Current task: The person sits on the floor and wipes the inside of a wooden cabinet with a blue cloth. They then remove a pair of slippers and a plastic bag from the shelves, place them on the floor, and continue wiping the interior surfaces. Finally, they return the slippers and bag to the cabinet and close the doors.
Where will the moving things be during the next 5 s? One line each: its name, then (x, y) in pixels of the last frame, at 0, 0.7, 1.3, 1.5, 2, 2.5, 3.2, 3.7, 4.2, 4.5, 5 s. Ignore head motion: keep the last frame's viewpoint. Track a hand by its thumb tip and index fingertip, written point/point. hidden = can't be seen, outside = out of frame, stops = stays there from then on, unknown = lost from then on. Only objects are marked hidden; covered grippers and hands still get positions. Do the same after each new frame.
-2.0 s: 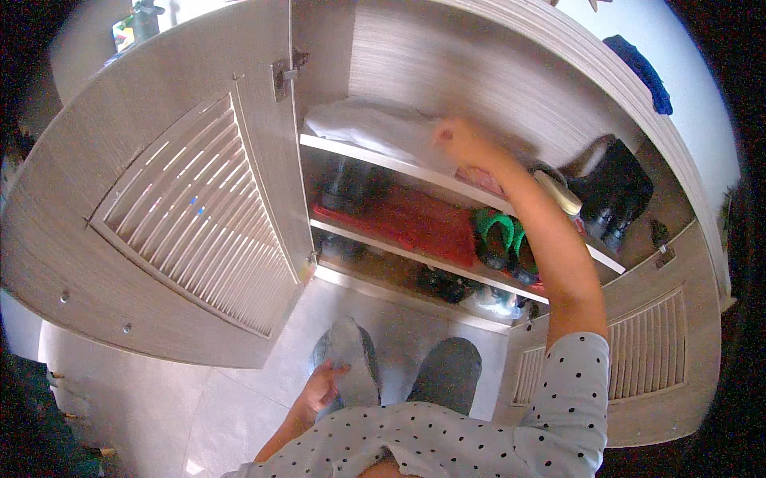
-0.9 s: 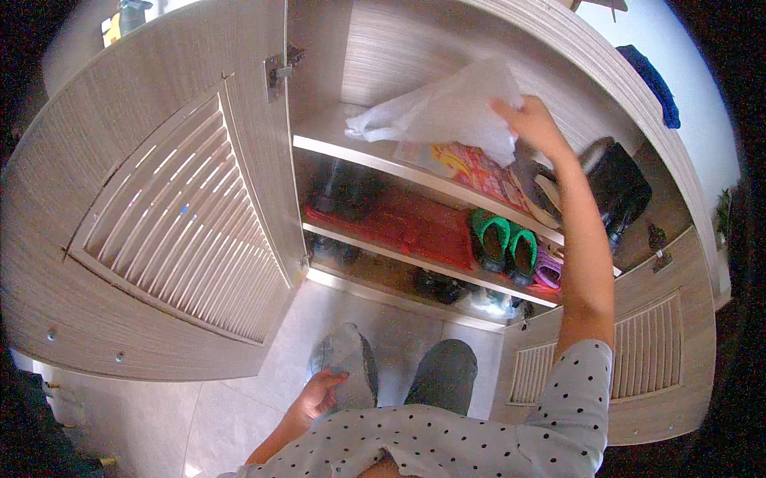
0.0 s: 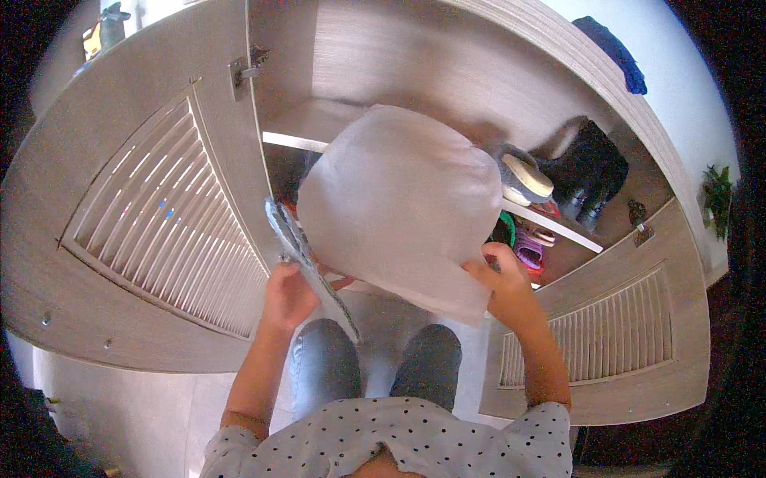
white fabric bag: (401, 206) (401, 215) (402, 208) (401, 197) (428, 130) (415, 123) (486, 121) (504, 287) (448, 377) (440, 376) outside
gray insoles: (311, 270) (298, 283) (294, 287) (287, 288) (266, 305) (282, 338) (324, 330) (351, 316) (383, 367) (393, 346) (412, 338)
left hand: (295, 266)/(312, 253) (284, 278)/(301, 266) (276, 283)/(296, 268) (267, 279)/(286, 266) (248, 298)/(263, 285) (271, 328)/(283, 321) (334, 305)/(374, 298) (385, 295)/(418, 311) (416, 351)/(418, 350) (429, 356)/(427, 356) (452, 339)/(448, 342)
right hand: (477, 280)/(472, 265) (488, 278)/(487, 261) (504, 256)/(497, 235) (515, 221)/(507, 208) (500, 129)/(509, 113) (448, 132)/(449, 124) (540, 142)/(519, 127) (540, 233)/(522, 225) (479, 345)/(468, 346) (459, 400)/(462, 392) outside

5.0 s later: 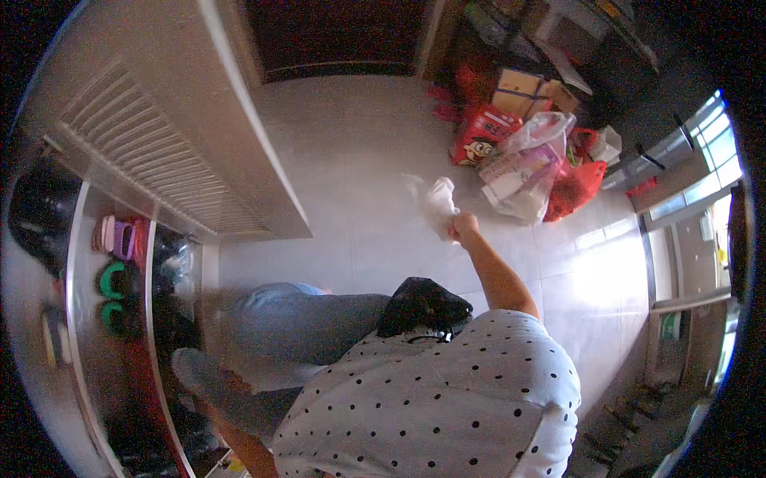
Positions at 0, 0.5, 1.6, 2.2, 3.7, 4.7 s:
white fabric bag: (436, 203) (490, 222) (511, 204) (544, 287) (458, 253) (449, 264)
gray insoles: (221, 390) (213, 372) (334, 231) (497, 224) (460, 294) (445, 300)
translucent plastic trash bag: (524, 167) (524, 167) (534, 157) (485, 187) (484, 181) (478, 194)
left hand: (209, 342)/(218, 339) (200, 332)/(211, 332) (357, 203)/(359, 216) (501, 204)/(492, 198) (469, 241)/(470, 245) (461, 251)/(462, 259)
right hand: (453, 215)/(450, 215) (509, 221)/(512, 221) (530, 164)/(528, 171) (554, 248)/(550, 251) (433, 228)/(429, 218) (432, 240)/(430, 232)

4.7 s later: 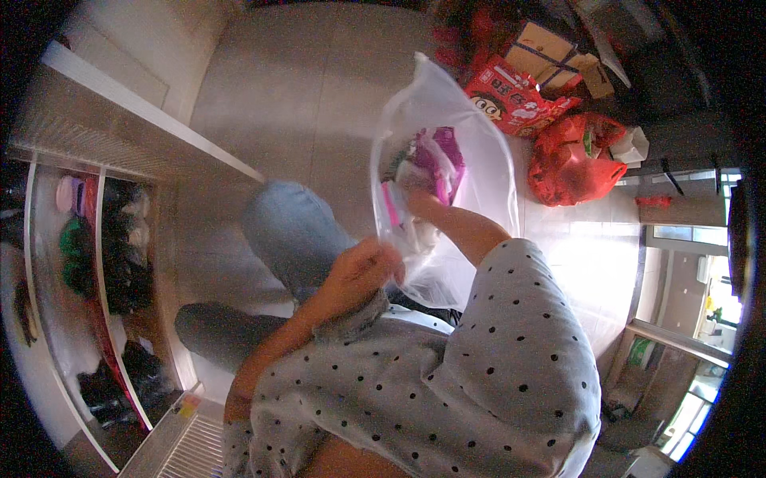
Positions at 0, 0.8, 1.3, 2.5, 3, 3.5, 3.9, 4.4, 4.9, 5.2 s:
white fabric bag: (414, 233) (433, 227) hidden hidden hidden hidden hidden hidden hidden hidden
gray insoles: (356, 320) (354, 329) (392, 307) (230, 282) (236, 297) (196, 354) (196, 429) (168, 417) (155, 393) (123, 390)
translucent plastic trash bag: (443, 179) (461, 195) (428, 197) (540, 127) (524, 127) hidden hidden hidden hidden hidden
clear bubble wrap sheet: hidden hidden hidden hidden hidden (68, 404) (68, 404) (68, 404) (60, 383) (64, 369)
left hand: (393, 260)/(395, 268) (393, 268)/(396, 277) (420, 244)/(419, 253) (219, 249)/(251, 242) (206, 288)/(221, 276) (174, 375)/(174, 358) (190, 436)/(179, 418) (161, 437)/(155, 422) (78, 427)/(66, 416) (88, 424)/(76, 409)
right hand: (400, 202)/(400, 192) (411, 205)/(408, 194) (461, 143)/(462, 139) (602, 101)/(597, 96) (520, 57)/(509, 58) (216, 330)/(215, 320) (212, 425)/(226, 422) (176, 401)/(173, 387) (149, 367)/(146, 373) (116, 368)/(113, 370)

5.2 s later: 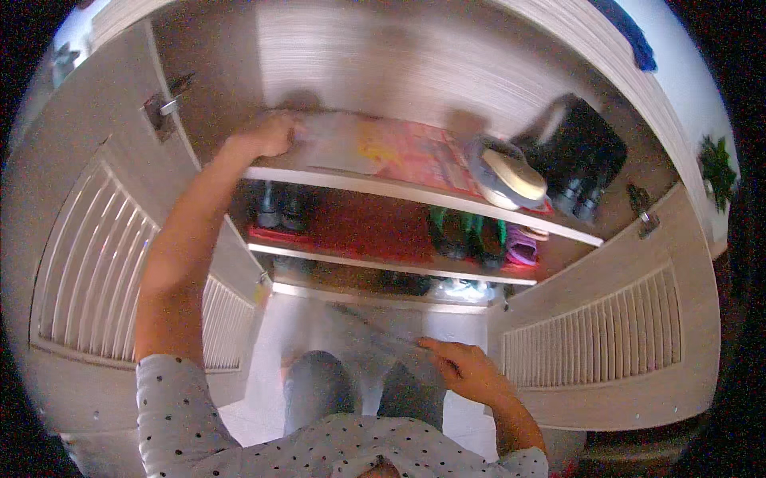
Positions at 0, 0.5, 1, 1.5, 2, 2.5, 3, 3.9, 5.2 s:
gray insoles: (383, 336) (440, 268) (460, 185) (446, 198) (410, 286) (331, 410) (313, 400) (336, 420) hidden
pair of gray slippers with cream soles: (506, 173) (506, 173) (506, 173) (506, 173) (506, 173) (506, 173) (492, 165) (468, 417) (461, 418)
colorful advertising flyer: (407, 152) (407, 152) (407, 152) (407, 152) (407, 152) (407, 152) (407, 152) (407, 152) (423, 91)
clear bubble wrap sheet: (353, 143) (328, 140) (311, 139) (305, 141) (314, 139) (332, 140) (332, 140) (332, 140) (405, 123)
left hand: (276, 143)/(298, 131) (253, 137)/(257, 136) (244, 160)/(249, 159) (240, 180)/(252, 169) (251, 189)/(261, 167) (307, 420)/(313, 399) (291, 428)/(284, 403) (315, 429)/(306, 421) (349, 108)/(358, 96)
right hand: (433, 363)/(420, 343) (472, 315)/(473, 286) (486, 211)/(478, 188) (478, 220)/(466, 193) (425, 331)/(410, 292) (372, 376)/(356, 354) (496, 158)/(519, 152) (465, 431)/(474, 425) (493, 93)/(494, 87)

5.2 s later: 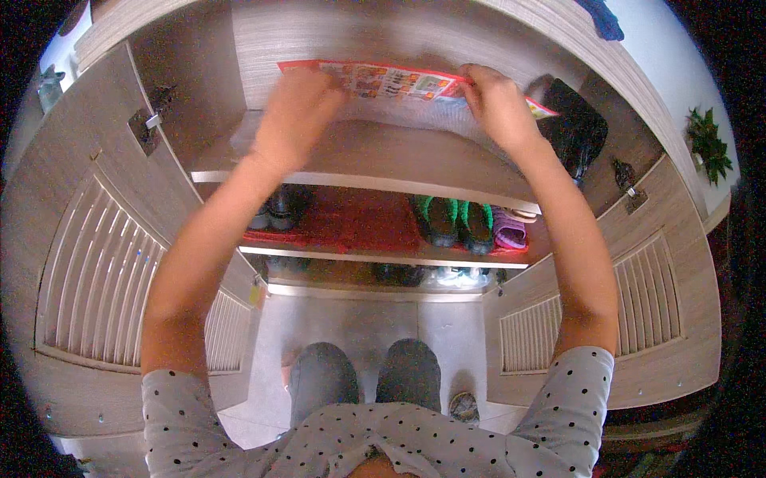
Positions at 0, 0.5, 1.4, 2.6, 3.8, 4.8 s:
colorful advertising flyer: (401, 87) (390, 99) (294, 124) (347, 141) stops
clear bubble wrap sheet: (383, 119) (384, 141) (316, 153) (430, 153) (466, 160) (459, 159)
pair of black ankle boots: (574, 125) (574, 125) (574, 125) (562, 140) (567, 125) (556, 137)
left hand: (328, 109)/(335, 97) (342, 145)/(349, 137) (258, 180)/(273, 162) (384, 193)/(386, 182) (543, 207)/(544, 200) (532, 215)/(531, 193)
right hand: (467, 83)/(469, 78) (472, 92)/(467, 93) (372, 131)/(371, 127) (577, 147)/(584, 146) (589, 105)/(593, 116) (560, 126)/(570, 135)

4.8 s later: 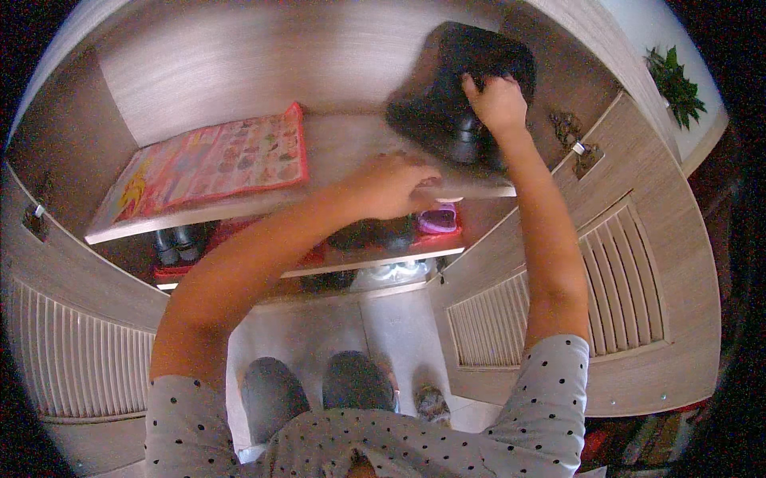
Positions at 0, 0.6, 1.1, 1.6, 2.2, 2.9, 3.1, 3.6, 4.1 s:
colorful advertising flyer: (206, 167) (206, 167) (206, 167) (206, 167) (206, 167) (205, 166) (199, 164) (197, 87) (168, 117)
clear bubble wrap sheet: (317, 155) (329, 151) (329, 151) (329, 151) (327, 156) (158, 198) (158, 198) (158, 198) (147, 177)
pair of black ankle boots: (464, 93) (481, 93) (474, 88) (474, 99) (470, 90) stops
left hand: (433, 201)/(431, 172) (458, 141)/(417, 100) (443, 166)/(413, 125) (448, 158)/(411, 122) (391, 200)/(376, 157) (146, 262)/(141, 243) (131, 257)/(126, 239) (107, 250)/(107, 226) (156, 202)/(181, 172)
right hand: (466, 79)/(485, 87) (472, 119)/(488, 122) (451, 102)/(469, 112) (492, 121)/(506, 126) (470, 142)/(464, 133) (274, 162)/(275, 141) (281, 132)/(287, 132) (330, 64)/(318, 63) (284, 81)/(270, 83)

